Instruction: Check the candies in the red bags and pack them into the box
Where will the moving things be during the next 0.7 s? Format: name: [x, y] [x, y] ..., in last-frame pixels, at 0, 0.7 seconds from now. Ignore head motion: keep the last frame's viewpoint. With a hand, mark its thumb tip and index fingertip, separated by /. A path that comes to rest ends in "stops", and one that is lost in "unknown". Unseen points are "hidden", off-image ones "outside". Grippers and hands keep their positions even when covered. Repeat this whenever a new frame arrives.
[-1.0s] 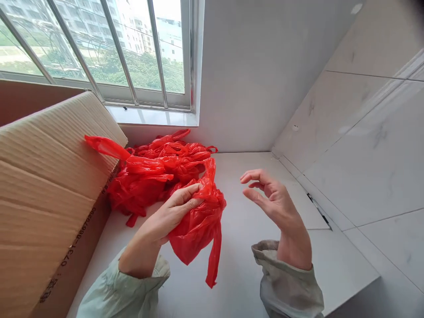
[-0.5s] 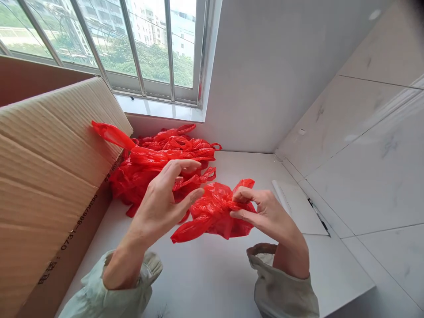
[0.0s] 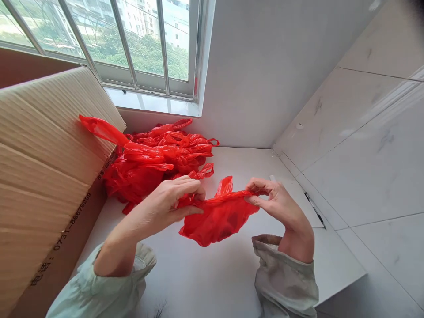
red plastic bag of candies: [217, 217] [222, 224]
left hand: [201, 204]/[197, 208] [214, 218]/[220, 217]
right hand: [248, 199]/[249, 204] [227, 213]/[227, 220]

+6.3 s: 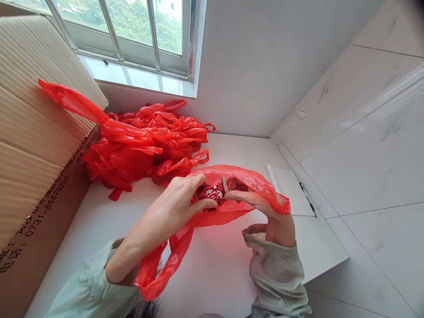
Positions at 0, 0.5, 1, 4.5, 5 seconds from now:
left hand: [213, 200]/[200, 200] [214, 201]/[204, 200] [207, 192]/[201, 198] unknown

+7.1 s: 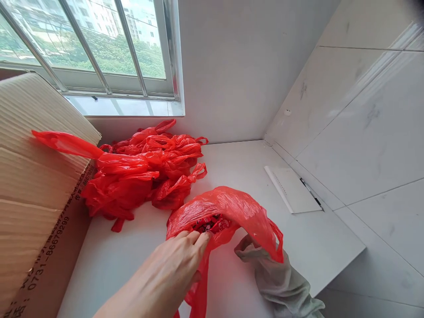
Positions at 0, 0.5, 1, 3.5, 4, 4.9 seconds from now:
left hand: [179, 282]/[204, 244] [179, 233]/[213, 202] [199, 220]/[216, 195] [205, 221]/[206, 213] [213, 219]/[210, 222] [218, 220]/[213, 222]

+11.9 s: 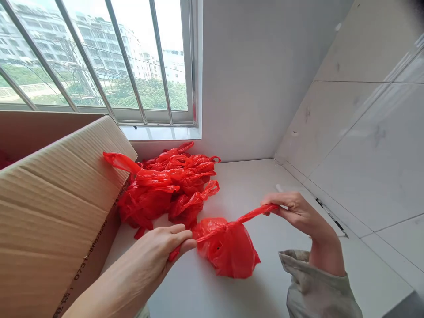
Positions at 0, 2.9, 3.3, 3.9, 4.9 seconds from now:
red plastic bag of candies: [187, 208] [187, 208] [187, 208] [209, 215] [205, 212]
right hand: [266, 207]/[266, 219] [116, 163]/[111, 168] [203, 215]/[205, 207] [209, 207]/[211, 207] [220, 214]/[216, 214]

